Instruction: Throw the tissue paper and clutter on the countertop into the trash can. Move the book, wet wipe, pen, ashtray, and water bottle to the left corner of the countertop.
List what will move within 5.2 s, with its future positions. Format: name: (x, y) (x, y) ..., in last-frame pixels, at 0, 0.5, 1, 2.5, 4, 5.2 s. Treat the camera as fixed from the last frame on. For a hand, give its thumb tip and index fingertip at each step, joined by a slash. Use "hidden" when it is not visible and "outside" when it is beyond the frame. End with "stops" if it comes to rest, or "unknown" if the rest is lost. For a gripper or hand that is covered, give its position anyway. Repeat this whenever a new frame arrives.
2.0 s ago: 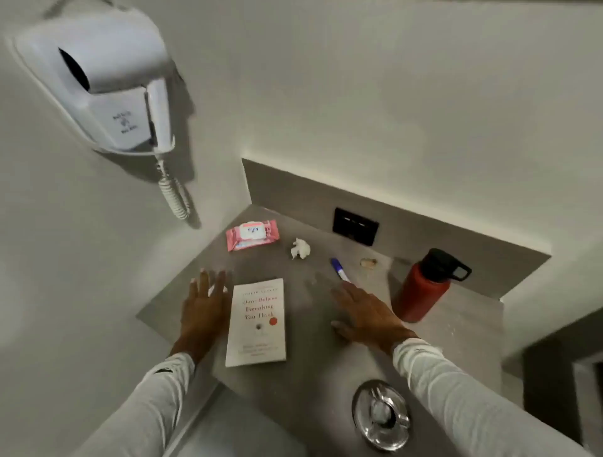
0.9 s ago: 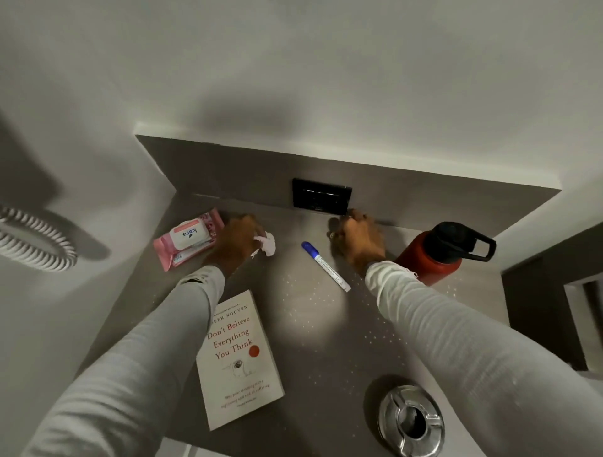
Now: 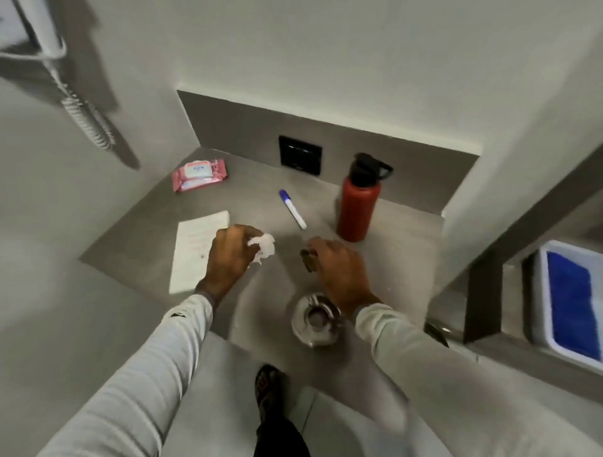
crumpled white tissue: (263, 247) (473, 378) (426, 368) hidden hidden hidden
small brown scrap: (309, 259) (504, 403) (455, 378) hidden hidden hidden
white paperback book: (197, 251) (197, 251) (197, 251) (197, 251) (146, 215) (199, 162)
pink wet wipe pack: (199, 174) (199, 174) (199, 174) (199, 174) (199, 174) (252, 172)
left hand: (256, 246)/(260, 238) (464, 383)/(466, 366) (424, 370)/(422, 369) (313, 342)/(270, 305) (132, 185)/(137, 186) (206, 167)/(207, 157)
right hand: (311, 258)/(309, 248) (510, 398)/(506, 402) (451, 375)/(456, 381) (367, 319)/(375, 253) (217, 188)/(219, 189) (251, 183)/(258, 167)

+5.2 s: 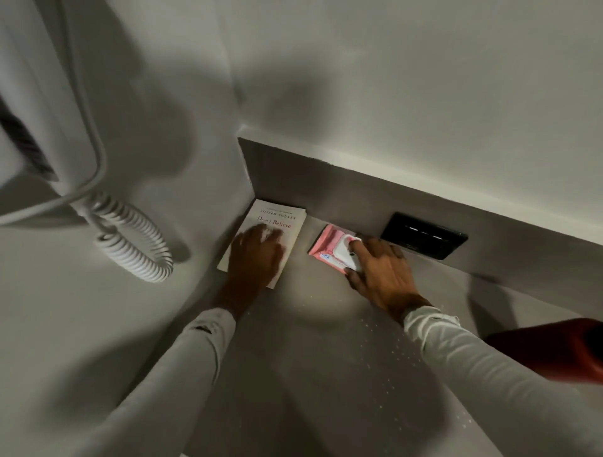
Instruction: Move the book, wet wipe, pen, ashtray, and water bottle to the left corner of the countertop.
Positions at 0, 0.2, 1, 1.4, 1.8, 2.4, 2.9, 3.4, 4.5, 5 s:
white paperback book: (266, 236) (260, 233) (255, 252) stops
pink wet wipe pack: (341, 250) (340, 252) (266, 213) (268, 215) (273, 215) stops
white marker pen with blue cap: (398, 306) (398, 306) (398, 306) (398, 306) (398, 306) (398, 306) (362, 287) (246, 242) (291, 246) (296, 238)
left hand: (280, 247)/(276, 226) (277, 262)/(277, 234) (236, 279)/(215, 252) (247, 274)/(231, 247) (349, 309)/(371, 288) (333, 309)/(348, 288) (363, 308)/(360, 280) (237, 262)/(235, 253) (276, 278)/(284, 255) (292, 272)/(290, 254)
right hand: (348, 273)/(353, 245) (351, 282)/(353, 250) (266, 228)/(275, 210) (288, 242)/(281, 210) (418, 289)/(421, 257) (426, 301)/(436, 265) (411, 304)/(422, 269) (359, 300)/(374, 260) (364, 294)/(381, 262) (378, 308)/(397, 272)

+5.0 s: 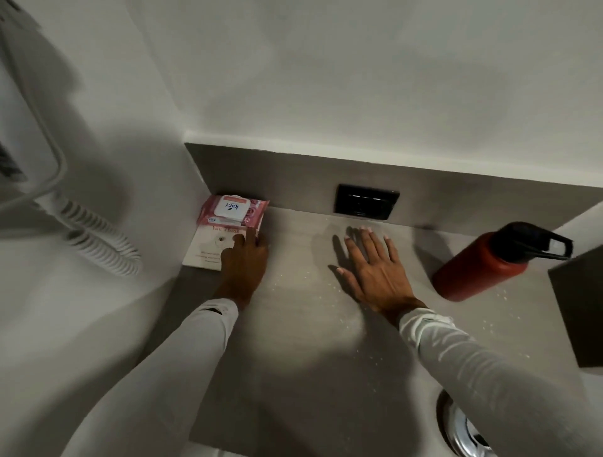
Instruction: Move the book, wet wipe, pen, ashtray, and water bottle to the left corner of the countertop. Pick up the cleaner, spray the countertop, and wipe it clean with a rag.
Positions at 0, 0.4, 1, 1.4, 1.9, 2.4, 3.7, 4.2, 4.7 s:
round steel ashtray: (468, 432) (468, 432) (461, 410) (402, 373) (272, 283) (218, 242) (213, 241) stops
red water bottle: (483, 264) (483, 264) (483, 264) (483, 264) (402, 239) (304, 203) (277, 193) stops
left hand: (260, 258)/(255, 242) (327, 328)/(301, 300) outside/(490, 393) (467, 414)/(406, 354) (310, 300)/(265, 274) (238, 254)/(202, 234) (273, 281)/(250, 256) (575, 392)/(529, 341) outside
right hand: (339, 267)/(349, 235) (356, 296)/(355, 253) (518, 294)/(537, 245) (507, 303)/(530, 246) (391, 257)/(406, 227) (280, 214)/(305, 190) (337, 256)/(347, 222) outside outside

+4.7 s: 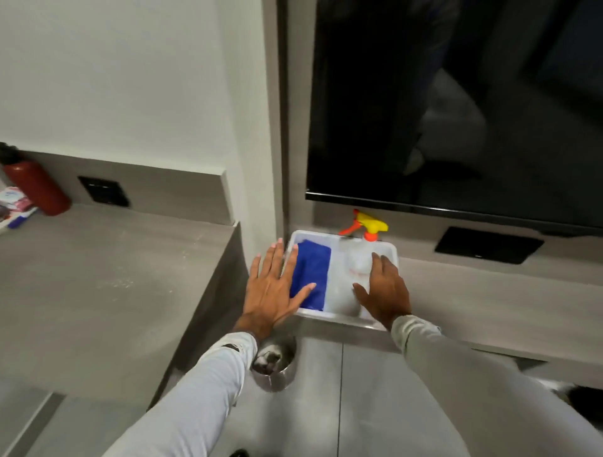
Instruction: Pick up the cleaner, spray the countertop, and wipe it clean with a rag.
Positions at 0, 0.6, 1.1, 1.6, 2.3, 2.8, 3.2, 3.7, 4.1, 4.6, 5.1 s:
spray bottle with yellow trigger head: (363, 251) (351, 259) (247, 261) (164, 354) (81, 328) (18, 353) (159, 347) (247, 278) (322, 266) (367, 260) (371, 260)
left hand: (311, 283)/(291, 246) (337, 288)/(309, 253) (277, 294)/(242, 263) (177, 393)/(165, 363) (79, 346)/(84, 331) (21, 362)/(14, 347) (159, 367)/(156, 339) (271, 303)/(244, 269) (344, 283)/(321, 261) (380, 274)/(362, 247) (311, 281)/(307, 274)
right hand: (355, 284)/(376, 256) (347, 252)/(352, 244) (224, 244)/(244, 236) (107, 318)/(134, 332) outside/(27, 302) outside (80, 320)/(104, 323) (226, 259)/(233, 252) (314, 247)/(319, 242) (364, 238)/(365, 233) (327, 273)/(332, 272)

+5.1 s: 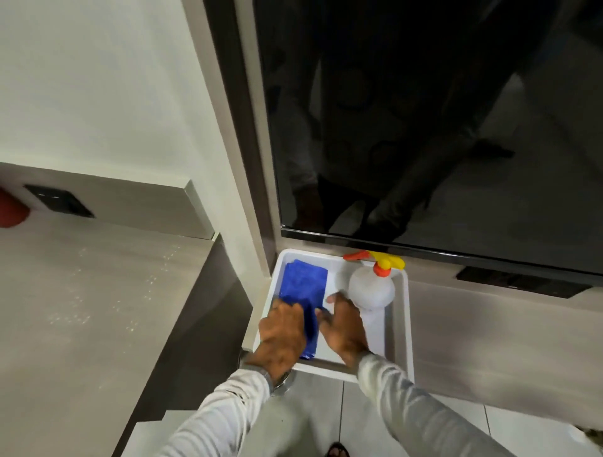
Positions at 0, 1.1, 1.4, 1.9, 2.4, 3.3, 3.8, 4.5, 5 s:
folded blue rag: (300, 300) (218, 285) (114, 325) (77, 409) (100, 362) (157, 252) (122, 250) (32, 360) (13, 389)
left hand: (297, 323)/(293, 310) (211, 323)/(189, 316) (64, 366)/(71, 348) (20, 424)/(5, 386) (57, 386)/(67, 347) (131, 259)/(134, 238) (91, 259)/(97, 235) outside (30, 371)/outside
right hand: (319, 309)/(325, 306) (217, 275)/(211, 259) (125, 301)/(142, 289) (77, 418)/(111, 386) (90, 380)/(116, 341) (156, 252)/(179, 238) (108, 261)/(130, 240) (6, 392)/(49, 353) (90, 305)/(115, 282)

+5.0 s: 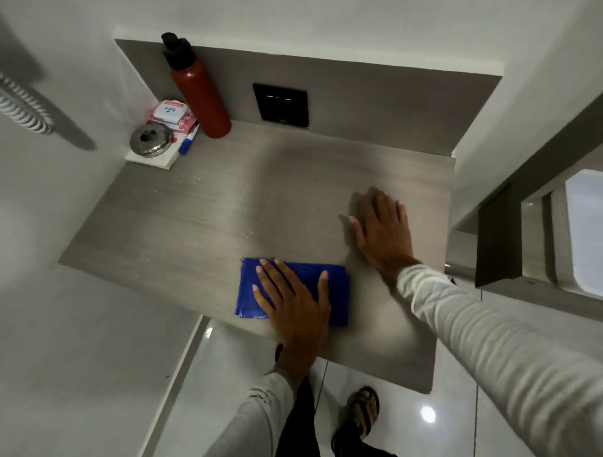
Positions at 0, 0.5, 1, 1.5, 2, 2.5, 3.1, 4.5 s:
folded blue rag: (292, 292) (278, 261) (281, 210) (295, 173) (228, 187) (129, 223) (109, 259) (145, 229)
left hand: (324, 278)/(278, 265) (298, 258)/(291, 219) (287, 196)/(290, 175) (314, 164)/(315, 147) (238, 179)/(240, 159) (139, 209)/(136, 192) (116, 243)/(101, 230) (161, 222)/(154, 200)
right hand: (354, 219)/(365, 197) (338, 204)/(355, 177) (327, 188)/(337, 162) (327, 188)/(338, 160) (298, 187)/(315, 161) (218, 193)/(228, 164) (217, 194)/(228, 166) (221, 209)/(228, 179)

